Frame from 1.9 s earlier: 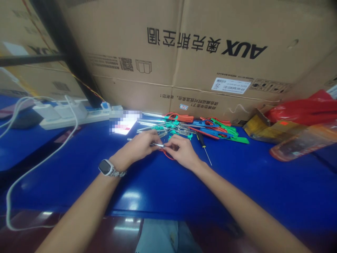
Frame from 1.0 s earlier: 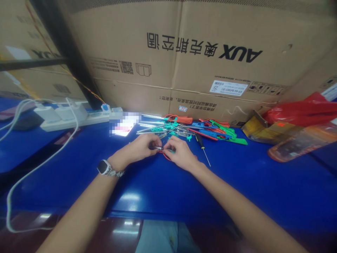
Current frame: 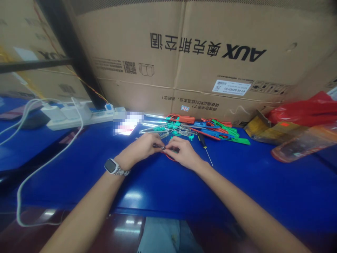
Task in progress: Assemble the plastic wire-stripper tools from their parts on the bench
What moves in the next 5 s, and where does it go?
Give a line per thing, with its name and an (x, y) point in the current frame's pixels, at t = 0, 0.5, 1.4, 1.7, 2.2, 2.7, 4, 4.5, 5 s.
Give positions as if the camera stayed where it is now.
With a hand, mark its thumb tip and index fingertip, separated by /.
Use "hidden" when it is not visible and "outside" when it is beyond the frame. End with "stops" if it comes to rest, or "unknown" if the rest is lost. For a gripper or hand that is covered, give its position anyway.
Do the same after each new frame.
green plastic trigger: hidden hidden hidden hidden (170, 137) (175, 152) hidden (175, 157) hidden
left hand: (164, 150)/(165, 150) (164, 149)/(166, 153) (168, 146)/(166, 152) (166, 146)/(171, 135) (166, 147)/(175, 138) (164, 149)/(169, 145) (160, 151)/(161, 153) (160, 152)/(163, 148) (161, 153)/(162, 152)

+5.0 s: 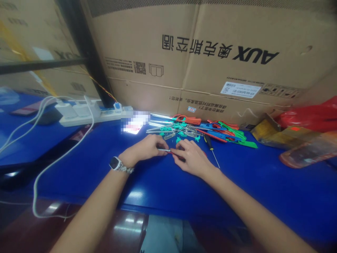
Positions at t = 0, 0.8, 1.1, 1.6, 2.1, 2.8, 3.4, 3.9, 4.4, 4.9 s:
red plastic handle body: (179, 155) (183, 155) (181, 153) (188, 152) stops
silver metal tube: (159, 149) hidden hidden hidden (152, 147) stops
left hand: (167, 153)/(169, 151) (169, 152)/(168, 154) (169, 152)/(168, 154) (170, 151)/(170, 150) (187, 168)/(185, 151) (186, 167)/(187, 152) (187, 168)/(189, 153) (197, 138)/(196, 135) (210, 134)/(208, 135) (215, 130)/(215, 131)
right hand: (174, 156)/(170, 153) (173, 156)/(167, 153) (176, 153)/(172, 142) (184, 165)/(177, 151) (190, 160)/(187, 138) (194, 160)/(188, 148) (192, 155)/(187, 147) (205, 143)/(199, 138) (224, 141)/(218, 138) (228, 139)/(225, 132)

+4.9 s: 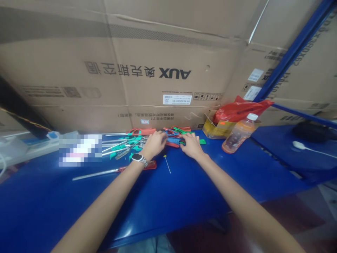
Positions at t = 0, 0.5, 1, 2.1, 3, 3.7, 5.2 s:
red plastic handle body: (145, 167) (145, 167) (145, 167) (138, 169) (141, 169) (142, 166) (144, 166)
silver metal tube: (96, 174) (96, 174) (96, 174) (93, 177) (98, 175) (93, 175) (98, 166)
red plastic handle cover: (172, 144) (170, 146) (155, 150) (133, 169) (137, 169) (138, 166) (141, 165)
left hand: (166, 139)/(168, 139) (162, 146)/(166, 144) (145, 147)/(147, 145) (114, 168)/(121, 166) (120, 173)/(122, 170) (136, 176)/(133, 168) (134, 172)/(135, 162)
right hand: (181, 144)/(179, 138) (174, 151)/(173, 147) (167, 151)/(165, 147) (137, 174)/(136, 167) (136, 174)/(136, 168) (135, 172)/(134, 168) (137, 169)/(141, 167)

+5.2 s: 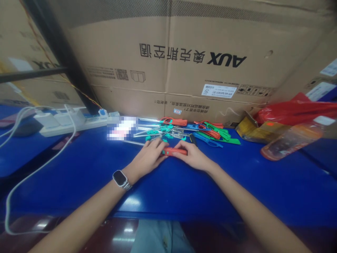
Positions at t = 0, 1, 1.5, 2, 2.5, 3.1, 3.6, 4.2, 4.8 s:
red plastic handle body: (174, 153) (173, 153) (171, 153) (173, 155) (173, 156) (169, 144) (170, 147) (133, 135) (137, 139)
silver metal tube: (138, 143) (132, 150) (131, 148) (131, 148) (133, 144) (145, 119) (159, 109) (153, 113) (156, 116)
red plastic handle cover: (175, 151) (173, 152) (171, 151) (173, 154) (173, 154) (169, 142) (170, 146) (133, 135) (137, 139)
green plastic trigger: (164, 152) hidden hidden hidden hidden (164, 143) (166, 141) hidden hidden
left hand: (168, 156)/(169, 147) (168, 155)/(171, 150) (166, 154)/(171, 148) (168, 155)/(173, 151) (170, 156)/(170, 155) (154, 135)/(151, 140) (168, 121)/(171, 128) (145, 128)/(143, 137) (147, 131)/(145, 140)
right hand: (172, 153)/(174, 152) (172, 156)/(169, 149) (172, 158)/(169, 150) (170, 160)/(176, 158) (170, 159)/(177, 161) (171, 149)/(175, 155) (167, 151)/(172, 161) (161, 135)/(160, 134) (156, 132)/(153, 132)

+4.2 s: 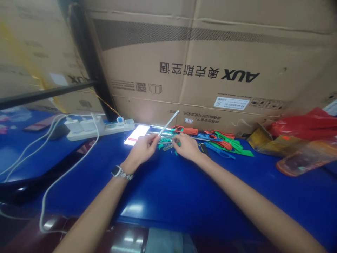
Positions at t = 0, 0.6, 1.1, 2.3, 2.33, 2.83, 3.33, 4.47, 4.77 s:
red plastic handle body: (150, 143) (154, 146) (159, 154) (152, 160) (152, 160) (151, 160) (153, 160) (161, 159) (164, 158)
silver metal tube: (168, 123) (172, 126) (186, 140) (184, 148) (184, 148) (185, 149) (186, 150) (200, 144) (199, 141)
red plastic handle cover: (150, 143) (154, 146) hidden hidden hidden hidden hidden hidden (164, 158)
small green plastic collar: hidden hidden (202, 134) (200, 142) (200, 142) (201, 147) (203, 147) (184, 152) (181, 152)
left hand: (161, 137)/(159, 145) (163, 139)/(161, 148) (172, 151)/(168, 156) (174, 155)/(169, 157) (174, 155)/(170, 156) (174, 156)/(173, 154) (174, 156)/(175, 153) (180, 155)/(179, 151) (174, 158)/(178, 141)
right hand: (174, 143)/(172, 142) (169, 139)/(165, 139) (203, 132)/(200, 131) (199, 139)/(200, 143) (198, 139)/(200, 143) (199, 141)/(204, 146) (204, 134)/(207, 149) (181, 141)/(186, 154) (180, 145)/(184, 159)

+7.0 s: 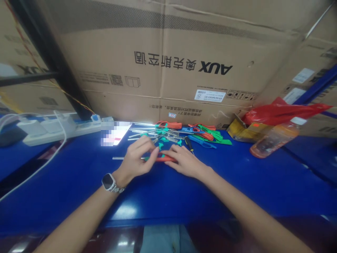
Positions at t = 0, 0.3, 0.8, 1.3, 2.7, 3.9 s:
red plastic handle body: (164, 159) (167, 157) (172, 157) (159, 158) (159, 158) (163, 157)
silver metal tube: (126, 159) (124, 158) (128, 158) (116, 159) stops
red plastic handle cover: (164, 158) (167, 156) (172, 156) (159, 157) (159, 157) (163, 155)
green plastic trigger: (163, 156) (160, 156) (156, 156) (152, 156) hidden hidden
black and yellow screwdriver: (191, 148) (191, 148) (192, 144) (174, 127) (178, 133) (186, 134)
left hand: (157, 148)/(155, 156) (163, 152)/(159, 158) (179, 160)/(177, 154) (152, 138)/(150, 143) (162, 150)/(161, 150) (172, 159)/(170, 154)
right hand: (166, 162)/(161, 154) (167, 157)/(164, 150) (189, 147)/(193, 148) (167, 129)/(172, 129) (172, 134)/(175, 134) (177, 136)/(180, 133)

